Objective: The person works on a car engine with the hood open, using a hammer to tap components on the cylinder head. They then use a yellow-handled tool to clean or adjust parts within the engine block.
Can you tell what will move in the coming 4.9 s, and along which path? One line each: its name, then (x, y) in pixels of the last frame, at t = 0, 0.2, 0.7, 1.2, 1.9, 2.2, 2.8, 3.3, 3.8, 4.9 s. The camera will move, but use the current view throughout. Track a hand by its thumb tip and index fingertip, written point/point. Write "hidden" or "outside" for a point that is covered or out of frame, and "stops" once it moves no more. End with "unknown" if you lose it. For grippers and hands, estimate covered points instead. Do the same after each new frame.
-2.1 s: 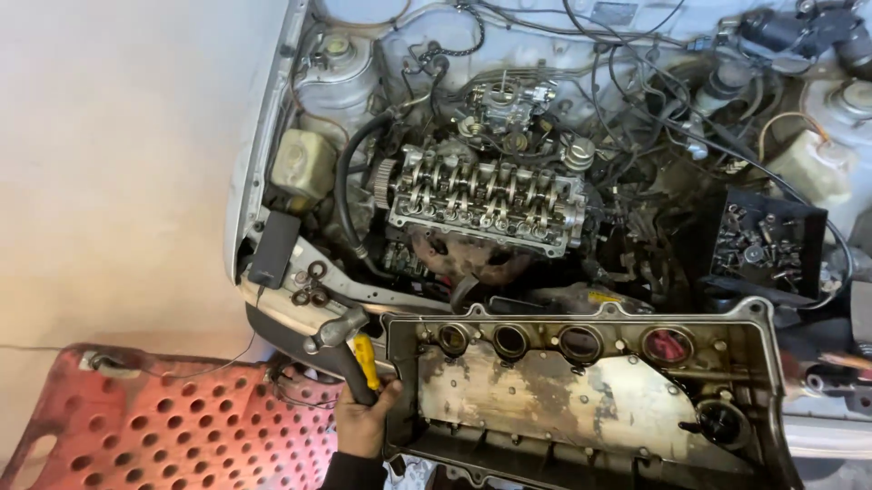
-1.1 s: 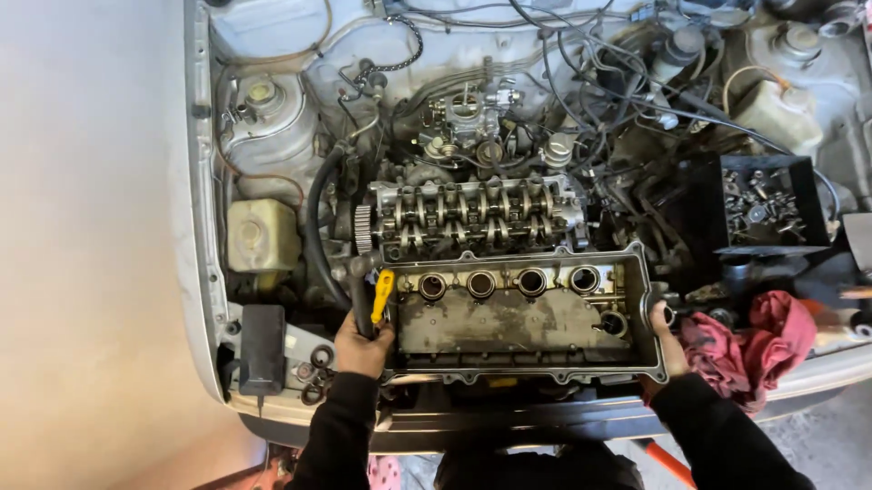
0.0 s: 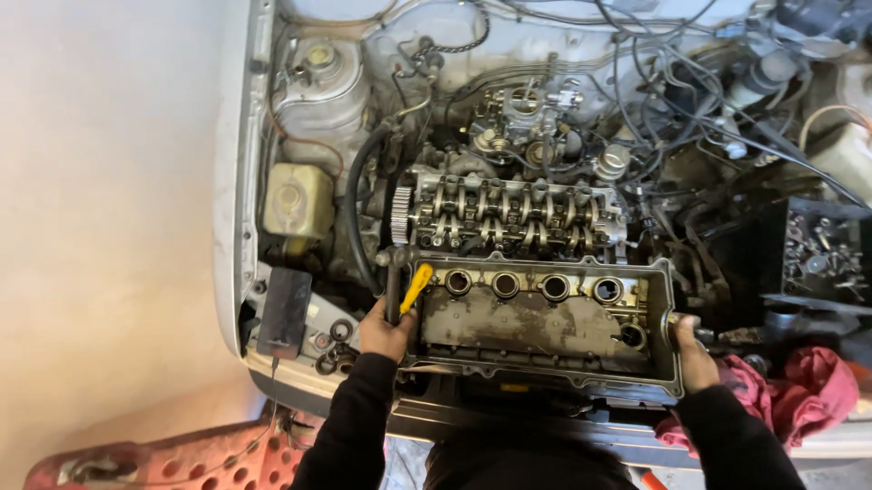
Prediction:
metal valve cover: (538, 324) (542, 322) (534, 323) (539, 316) (537, 303) stops
hammer and yellow-handled screwdriver: (403, 286) (407, 284) (394, 286) (381, 276) (590, 379) (660, 369) (728, 399) (751, 428) (772, 443) (777, 443)
left hand: (413, 312)/(403, 299) (418, 313)/(404, 299) (407, 312)/(396, 299) (399, 303)/(385, 302) (572, 452)/(555, 418) (445, 408)/(435, 387) (477, 382)/(439, 358) (473, 381)/(438, 355) (465, 384)/(435, 354) (462, 381)/(437, 348)
right hand: (685, 316)/(662, 327) (688, 313)/(663, 321) (703, 312)/(673, 314) (704, 316)/(688, 311) (586, 358)/(558, 374) (653, 340)/(639, 360) (725, 375)/(710, 383) (770, 404)/(737, 412) (796, 422)/(762, 429) (788, 427)/(763, 431)

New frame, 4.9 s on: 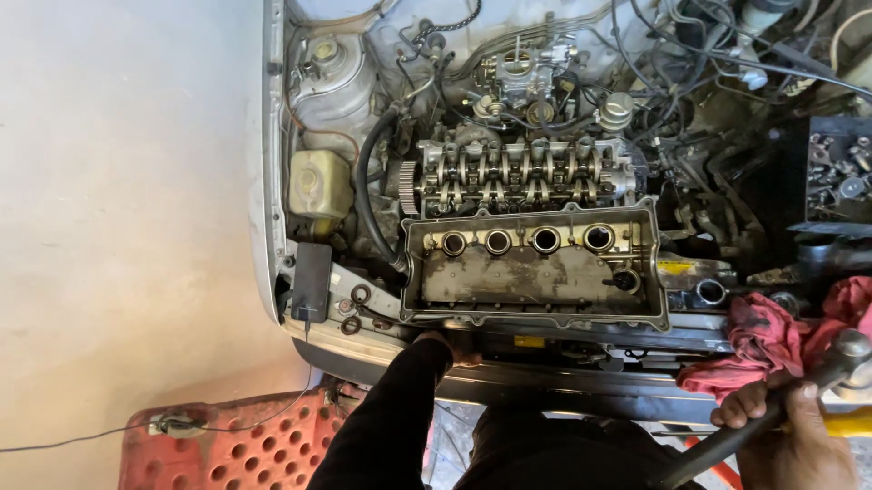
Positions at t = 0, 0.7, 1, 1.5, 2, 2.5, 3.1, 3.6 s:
hammer and yellow-handled screwdriver: (797, 406) (766, 388) (762, 395) (759, 390) (734, 363) (732, 315) (764, 311) (765, 299)
dark round rubber seal: (383, 323) (383, 323) (383, 323) (383, 323) (383, 323) (383, 323) (368, 348) (386, 332)
left hand: (481, 357)/(458, 328) (475, 362)/(453, 333) (479, 351)/(457, 322) (472, 360)/(450, 331) (440, 371)/(431, 364) (414, 342)/(391, 338) (390, 338)/(378, 333) (400, 322)/(388, 317)
right hand: (810, 389)/(780, 393) (767, 371)/(738, 378) (763, 374)/(734, 389) (760, 370)/(732, 384) (734, 338)/(711, 350) (755, 284)/(727, 303) (775, 284)/(752, 288) (777, 274)/(749, 294)

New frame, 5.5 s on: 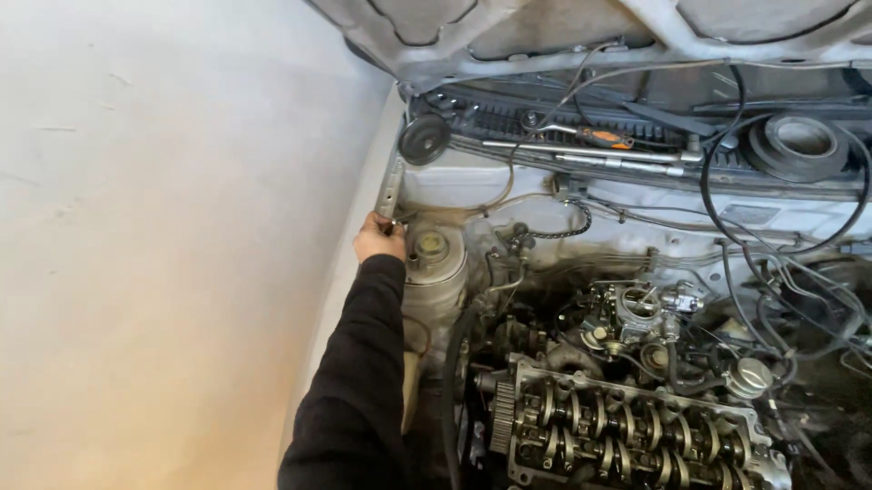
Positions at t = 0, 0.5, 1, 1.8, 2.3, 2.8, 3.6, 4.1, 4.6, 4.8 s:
dark round rubber seal: (387, 226) hidden hidden (548, 465) outside outside outside outside outside outside
left hand: (399, 222)/(389, 225) (391, 244)/(378, 253) (392, 249)/(391, 261) (538, 427)/(540, 422) outside outside outside outside outside outside

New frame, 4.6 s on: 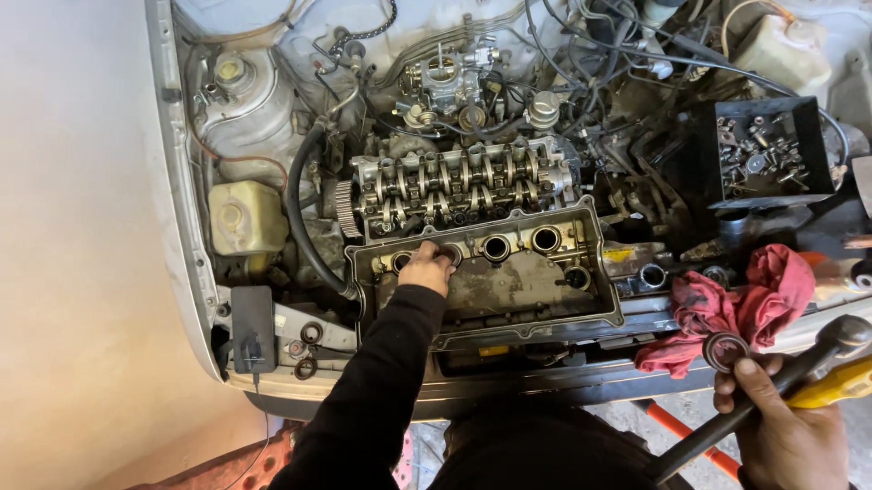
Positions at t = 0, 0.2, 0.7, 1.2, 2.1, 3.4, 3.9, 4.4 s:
hammer and yellow-handled screwdriver: (779, 388) (779, 388) (779, 385) (776, 380) (707, 342) (751, 358) (748, 363) (751, 369)
dark round rubber seal: (725, 351) (724, 352) (725, 348) (720, 349) (641, 316) (500, 245) stops
dark round rubber seal: (448, 255) (447, 254) (449, 251) (448, 250) (464, 240) stops
left hand: (452, 269)/(447, 264) (451, 267)/(447, 263) (450, 262)/(449, 258) (452, 258)/(450, 254) (488, 255)/(483, 259) (496, 263)/(501, 254) (496, 259)/(510, 237) (499, 256)/(507, 243)
right hand: (748, 368)/(763, 381) (747, 368)/(763, 379) (748, 366)/(762, 380) (743, 365)/(761, 375) (660, 327)/(685, 318) (710, 345)/(718, 340) (707, 350)/(715, 349) (709, 355)/(717, 353)

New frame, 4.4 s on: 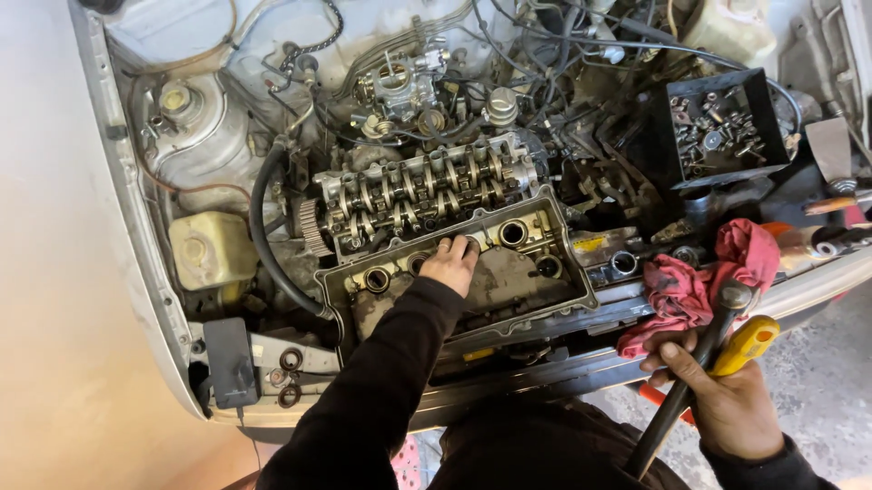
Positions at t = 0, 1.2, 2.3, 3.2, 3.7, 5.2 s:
hammer and yellow-handled screwdriver: (713, 361) (679, 343) (686, 352) (720, 365) (720, 365) (673, 340)
dark round rubber seal: (290, 359) (301, 356) (384, 263) (386, 262) (387, 260) (386, 252)
dark round rubber seal: (466, 248) (471, 222) stops
left hand: (465, 265)/(472, 250) (312, 358)/(299, 353) (394, 284)/(387, 265) (394, 271)/(396, 257) (395, 271)/(394, 253) (297, 402)/(290, 391)
right hand: (672, 349)/(679, 347) (660, 318)/(674, 319) (657, 339)/(669, 347) (683, 355)/(698, 360) (683, 354)/(695, 361) (649, 318)/(667, 328)

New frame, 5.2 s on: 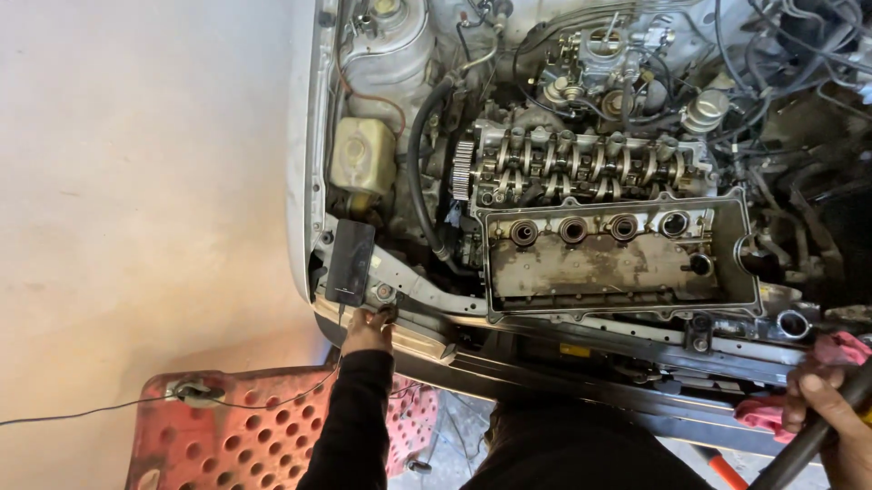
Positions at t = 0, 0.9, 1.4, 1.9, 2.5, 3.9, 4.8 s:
hammer and yellow-handled screwdriver: (831, 419) outside outside outside outside outside outside
dark round rubber seal: (383, 313) (657, 241) (640, 255) (628, 267) (675, 202) stops
dark round rubber seal: (623, 227) (623, 227) (623, 227) (623, 227) hidden (621, 205) (609, 234)
left hand: (390, 328)/(387, 316) (658, 251)/(658, 242) (647, 263)/(644, 256) (625, 263)/(623, 257) (669, 216)/(667, 215) (620, 218)/(605, 217) (604, 245)/(605, 219)
right hand: (807, 385)/(827, 404) outside/(866, 470) outside (869, 461)/(866, 464) outside outside outside

